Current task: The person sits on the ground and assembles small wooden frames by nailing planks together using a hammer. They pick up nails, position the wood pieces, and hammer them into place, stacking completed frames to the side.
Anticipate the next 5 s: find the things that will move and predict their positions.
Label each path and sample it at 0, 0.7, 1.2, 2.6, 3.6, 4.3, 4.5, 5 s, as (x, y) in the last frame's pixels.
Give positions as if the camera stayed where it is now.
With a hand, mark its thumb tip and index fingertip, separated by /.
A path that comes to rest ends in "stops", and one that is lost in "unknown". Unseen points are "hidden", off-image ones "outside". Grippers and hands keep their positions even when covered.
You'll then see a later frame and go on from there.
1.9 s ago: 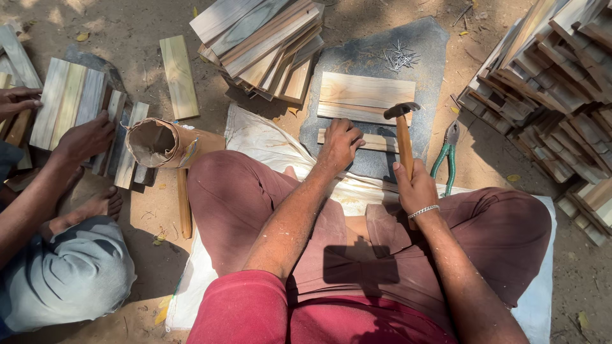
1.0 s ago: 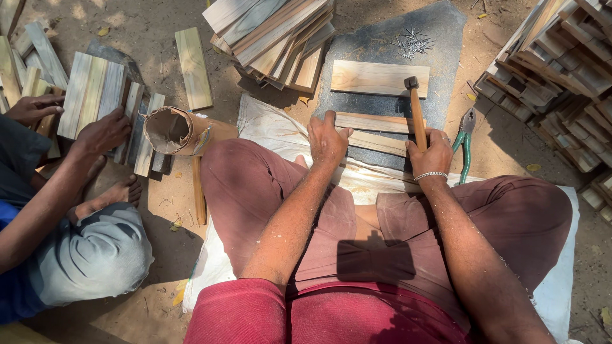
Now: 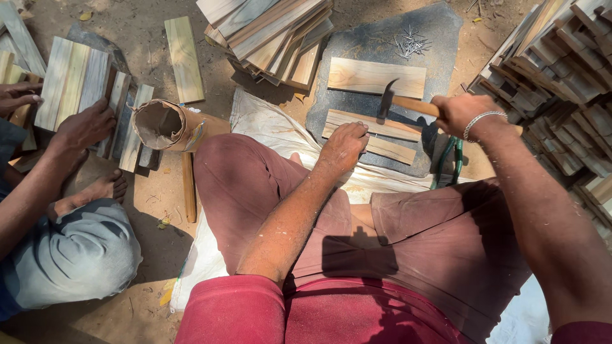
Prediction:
claw hammer with wooden handle: (426, 108) (464, 144) (450, 120) (457, 145) (417, 142) (414, 144) (419, 143) (419, 142)
narrow pale wooden slat: (373, 145) (387, 121) (384, 113) (364, 116) (378, 125) (385, 125) (385, 125) (390, 121)
narrow slat with orange stripe: (374, 125) (389, 117) (387, 105) (373, 126) (379, 120) (386, 119) (386, 120) (390, 117)
left hand: (368, 142)/(367, 138) (361, 132)/(356, 121) (345, 120)/(352, 111) (346, 144)/(340, 121) (347, 129)/(352, 125) (356, 124)/(358, 121) (355, 124)/(360, 118) (393, 40)/(391, 37)
right hand: (440, 118)/(445, 112) (443, 163)/(451, 150) (425, 154)/(452, 124) (439, 169)/(474, 137) (415, 176)/(432, 142) (419, 175)/(440, 142) (414, 176)/(431, 139) (414, 176)/(434, 139)

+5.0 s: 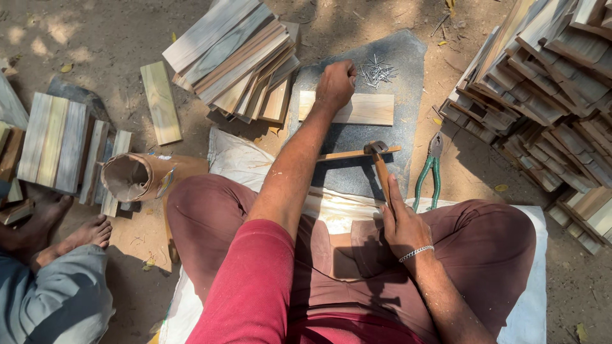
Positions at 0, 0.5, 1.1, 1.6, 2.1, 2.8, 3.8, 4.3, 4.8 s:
claw hammer with wooden handle: (383, 177) (386, 175) (387, 177) (385, 176) (390, 180) (397, 181) (374, 168) (368, 171) (385, 161)
narrow pale wooden slat: (354, 158) (354, 158) (352, 159) (351, 159) (350, 160) (350, 158) (347, 159) (345, 159) (343, 171)
left hand: (353, 77)/(351, 75) (350, 86)/(352, 81) (350, 150)/(350, 150) (351, 151)/(350, 151) (349, 153)/(348, 152) (346, 154)/(345, 154) (340, 153)/(340, 141) (340, 157)/(338, 143) (341, 164)/(337, 149)
right hand: (382, 209)/(397, 174) (386, 208)/(400, 172) (383, 208)/(398, 172) (383, 206)/(397, 172) (384, 205)/(399, 172) (385, 206)/(398, 174) (384, 202)/(382, 167) (378, 203)/(378, 171) (378, 186)/(395, 156)

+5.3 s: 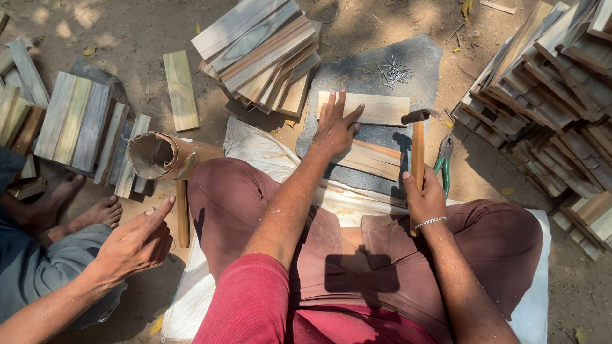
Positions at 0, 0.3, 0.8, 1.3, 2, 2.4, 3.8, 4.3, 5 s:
claw hammer with wooden handle: (418, 158) (384, 155) (415, 141) (404, 140) (406, 142) (409, 145) (417, 170) (441, 158) (562, 227)
narrow pale wooden slat: (361, 163) (361, 163) (361, 163) (359, 177) (356, 177) (359, 179) (363, 178) (368, 151) (366, 149)
narrow slat with orange stripe: (364, 151) (364, 151) (364, 151) (361, 163) (358, 163) (361, 165) (365, 163) (370, 145) (369, 145)
wide pale wooden plank: (363, 108) (361, 111) (363, 129) (358, 135) (358, 136) (360, 138) (365, 141) (372, 135) (371, 136)
left hand: (358, 128)/(362, 108) (354, 130)/(360, 109) (339, 143)/(336, 124) (332, 155)/(321, 142) (332, 156)/(317, 136) (344, 160)/(332, 137) (334, 185)/(342, 147) (321, 143)/(325, 137) (322, 144)/(328, 138)
right hand: (405, 175)/(414, 169) (383, 178)/(396, 152) (394, 161)/(408, 158) (392, 167)/(408, 156) (392, 167)/(407, 159) (394, 166)/(408, 156) (399, 181)/(405, 183) (428, 182)/(455, 150) (422, 191)/(444, 157)

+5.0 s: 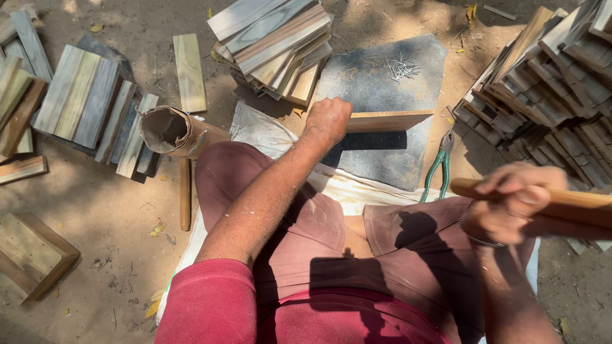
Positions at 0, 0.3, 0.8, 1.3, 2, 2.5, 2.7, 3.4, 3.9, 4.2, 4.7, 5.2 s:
claw hammer with wooden handle: (569, 205) (437, 145) (449, 184) (432, 148) (425, 143) (484, 151) (426, 141) (385, 215) stops
narrow pale wooden slat: (379, 129) (373, 129) hidden hidden hidden hidden hidden (429, 180) (566, 193) outside outside outside
narrow slat with orange stripe: (381, 125) (375, 125) hidden hidden hidden hidden hidden (429, 192) (573, 203) outside outside outside
wide pale wooden plank: (382, 118) (378, 118) (386, 108) (390, 113) (387, 115) (391, 119) (389, 117) (430, 211) outside outside outside outside
left hand: (335, 122)/(341, 116) (332, 120)/(336, 116) (375, 105)/(378, 92) (385, 101)/(389, 91) (382, 101)/(382, 91) (345, 128)/(349, 118) (342, 125)/(348, 120) (373, 188)/(375, 180) (328, 141)/(326, 131) (272, 144)/(268, 134) (241, 139)/(231, 138) (241, 139)/(231, 137)
right hand: (437, 167)/(464, 133) (413, 169)/(435, 134) (434, 206)/(465, 178) (427, 169)/(461, 131) (420, 167)/(447, 128) (457, 184)/(505, 158) (424, 171)/(458, 138) (495, 208)/(490, 203) outside (569, 236)/(609, 222) (564, 216)/outside (559, 204)/outside

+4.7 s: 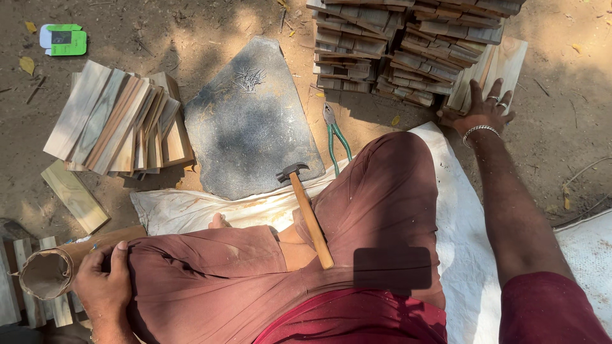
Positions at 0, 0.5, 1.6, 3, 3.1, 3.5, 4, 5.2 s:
claw hammer with wooden handle: (308, 214) (308, 214) (308, 214) (329, 201) (324, 207) (307, 214) (311, 218) (311, 218)
narrow slat with orange stripe: (488, 76) (477, 69) hidden hidden hidden hidden hidden hidden
wide pale wooden plank: (507, 75) (496, 67) hidden hidden hidden hidden hidden hidden
whitish wooden plank: (77, 110) (77, 110) (77, 110) (77, 110) (77, 110) (77, 110) (50, 120) (229, 122)
blue-grey grained plank: (99, 117) (99, 117) (99, 117) (99, 117) (99, 117) (99, 117) (76, 123) (237, 138)
reddish-brown striped plank: (120, 124) (120, 124) (120, 124) (120, 124) (120, 124) (120, 124) (102, 130) (247, 153)
left hand: (122, 245)/(116, 250) (118, 247)/(112, 250) (259, 260)/(241, 244) (303, 224)/(294, 216) (281, 222)/(267, 212) (99, 167)/(48, 160) (96, 155)/(16, 163) (225, 174)/(187, 152)
right hand: (437, 116)/(470, 81) (429, 109)/(465, 80) (298, 213)/(301, 174) (318, 226)/(306, 195) (310, 232)/(298, 204) (269, 223)/(261, 203) (97, 101)/(68, 66) (265, 160)/(260, 120)

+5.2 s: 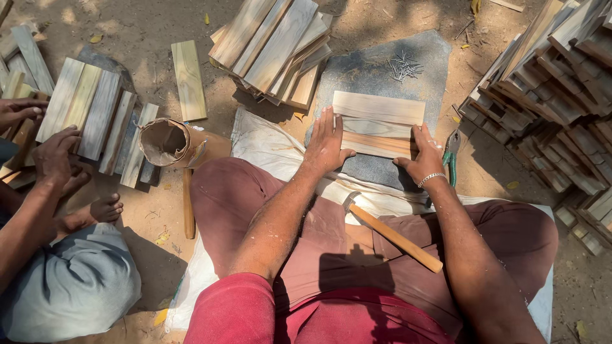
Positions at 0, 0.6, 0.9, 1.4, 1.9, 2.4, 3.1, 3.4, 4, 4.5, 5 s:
claw hammer with wooden handle: (390, 234) (390, 234) (390, 234) (390, 234) (387, 242) (406, 228) (413, 218) (424, 188) (419, 186) (419, 184) (411, 175)
left hand: (354, 154)/(336, 114) (348, 143)/(337, 126) (344, 141)/(335, 126) (360, 117)/(355, 105) (396, 76)/(393, 74) (391, 77)/(394, 77) (373, 89)/(376, 86) (380, 129)/(384, 128) (379, 134)/(378, 134) stops
right hand: (394, 163)/(416, 125) (405, 154)/(422, 136) (412, 150)/(427, 133) (408, 174)/(427, 154) (389, 224)/(388, 207) (410, 216)/(404, 202) (413, 208)/(414, 195) (415, 193)/(419, 186) (408, 191)/(414, 191) (409, 190)/(415, 190) (408, 182)/(416, 186)

